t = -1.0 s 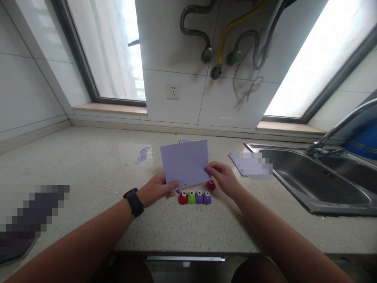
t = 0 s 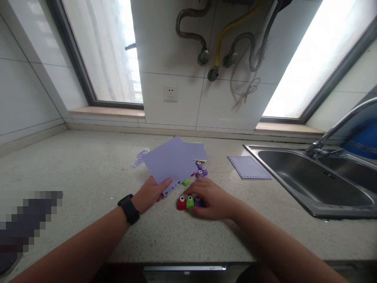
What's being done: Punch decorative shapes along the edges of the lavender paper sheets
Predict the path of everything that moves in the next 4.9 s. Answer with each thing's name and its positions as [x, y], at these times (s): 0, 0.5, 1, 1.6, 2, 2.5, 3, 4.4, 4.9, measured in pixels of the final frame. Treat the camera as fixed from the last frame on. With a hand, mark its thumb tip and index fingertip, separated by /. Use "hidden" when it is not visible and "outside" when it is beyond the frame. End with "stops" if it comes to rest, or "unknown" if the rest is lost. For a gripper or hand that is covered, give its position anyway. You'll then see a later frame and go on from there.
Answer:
lavender paper sheet: [171, 163] [170, 163] [169, 161] [183, 135] [189, 145] [181, 143] [184, 143] [174, 136] [172, 136]
green craft punch: [190, 202] [190, 204] [199, 179] [219, 150] [214, 167] [219, 171] [221, 166] [187, 201] [187, 201]
left hand: [174, 178]/[172, 181] [174, 180]/[171, 184] [174, 180]/[173, 181] [195, 150]/[189, 144] [201, 164]/[196, 164] [195, 166]/[192, 167] [195, 164]/[192, 163] [187, 155]/[181, 150] [185, 153]/[179, 149]
right hand: [192, 211]/[185, 197] [192, 213]/[185, 200] [196, 185]/[196, 174] [223, 154]/[220, 148] [216, 172]/[218, 166] [217, 179]/[224, 166] [219, 171]/[223, 160] [208, 180]/[200, 181] [217, 204]/[214, 196]

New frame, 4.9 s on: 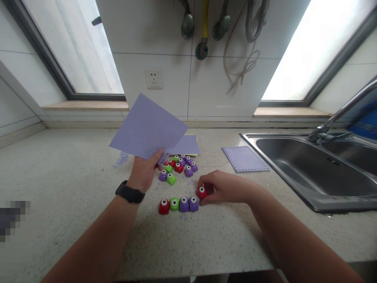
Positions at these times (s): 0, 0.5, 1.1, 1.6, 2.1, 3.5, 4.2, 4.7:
lavender paper sheet: [148, 130] [148, 129] [147, 130] [144, 131] [148, 131] [178, 163] [176, 158] [175, 156]
red craft punch: [202, 193] [197, 203] stops
green craft punch: [171, 179] [171, 179] [171, 179] [171, 179] [171, 180] [199, 165] [221, 137] [215, 144]
left hand: [165, 150]/[160, 145] [163, 149]/[160, 145] [161, 148]/[158, 145] [159, 147]/[158, 145] [161, 148]/[160, 146] [136, 140]/[166, 152] [170, 159]/[173, 157] [169, 157]/[171, 154]
right hand: [204, 205]/[201, 196] [197, 218]/[198, 203] [190, 174]/[189, 173] [200, 160]/[197, 156] [180, 181]/[165, 177] [200, 169]/[195, 165] [222, 140]/[219, 135] [216, 142]/[213, 138]

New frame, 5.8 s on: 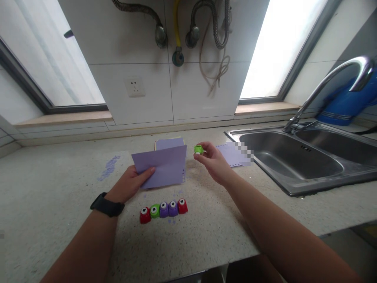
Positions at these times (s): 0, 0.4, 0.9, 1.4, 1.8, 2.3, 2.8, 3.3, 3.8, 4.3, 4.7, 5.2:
lavender paper sheet: [161, 167] [159, 167] [159, 169] [161, 169] [160, 170] [162, 176] [160, 173] [160, 171] [160, 171] stops
green craft punch: [199, 150] [198, 154] [200, 154] [197, 155] [195, 157] [189, 162] [185, 169] stops
right hand: [194, 156]/[197, 148] [195, 164]/[197, 147] [197, 163]/[199, 147] [194, 165]/[194, 148] [191, 168]/[191, 150] [190, 162]/[188, 165] [185, 167]/[186, 172] stops

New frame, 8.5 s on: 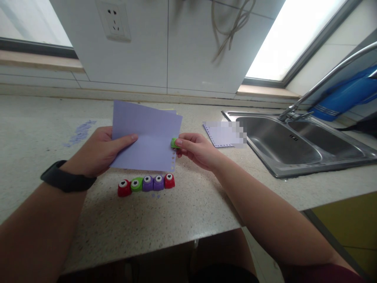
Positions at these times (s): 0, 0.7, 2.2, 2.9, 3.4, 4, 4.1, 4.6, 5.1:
lavender paper sheet: [145, 138] [145, 137] [146, 137] [147, 137] [146, 136] [144, 137] [143, 136] [145, 145] [144, 168]
green craft punch: [175, 143] [174, 143] [175, 142] [174, 143] [174, 144] [185, 134] [184, 135] [183, 144] [181, 152]
left hand: [138, 138]/[138, 137] [137, 138]/[138, 135] [138, 137]/[139, 135] [138, 137]/[139, 135] [138, 136]/[138, 138] [136, 135]/[136, 135] [135, 135]/[135, 134] [133, 141]/[134, 136] [135, 164]/[137, 159]
right hand: [175, 141]/[176, 148] [174, 142]/[177, 149] [174, 142]/[178, 149] [171, 141]/[178, 149] [170, 143]/[176, 147] [186, 125]/[182, 135] [185, 127]/[182, 137] [172, 149]/[174, 156] [173, 156]/[174, 159]

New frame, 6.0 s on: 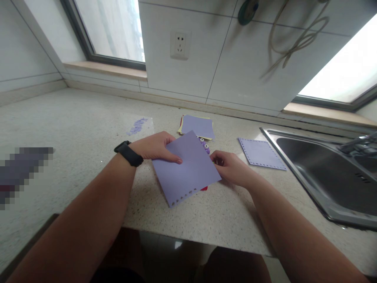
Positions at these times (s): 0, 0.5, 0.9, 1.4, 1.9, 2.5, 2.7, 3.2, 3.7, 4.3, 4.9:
lavender paper sheet: [186, 167] [187, 162] [178, 128] [185, 133] [189, 137] [190, 141] stops
purple craft punch: hidden hidden [200, 153] [209, 153] [216, 147] [243, 133] [246, 133] [244, 136] [243, 136] [239, 138] [231, 143]
left hand: [182, 163]/[182, 160] [183, 154]/[182, 152] [172, 123]/[172, 122] [179, 127]/[178, 126] [184, 131]/[182, 129] [185, 135]/[182, 134] [185, 136]/[182, 134] [184, 138]/[182, 135] [183, 138]/[181, 135] [183, 139]/[181, 137] [185, 136]/[182, 135]
right hand: [209, 165]/[208, 166] [208, 168]/[207, 169] [216, 148]/[214, 146] [211, 157]/[207, 150] [213, 151]/[212, 149] [242, 137]/[242, 129] [240, 142]/[246, 130] [239, 145]/[245, 132] [237, 146]/[244, 133] [234, 146]/[236, 132] [226, 150]/[228, 138]

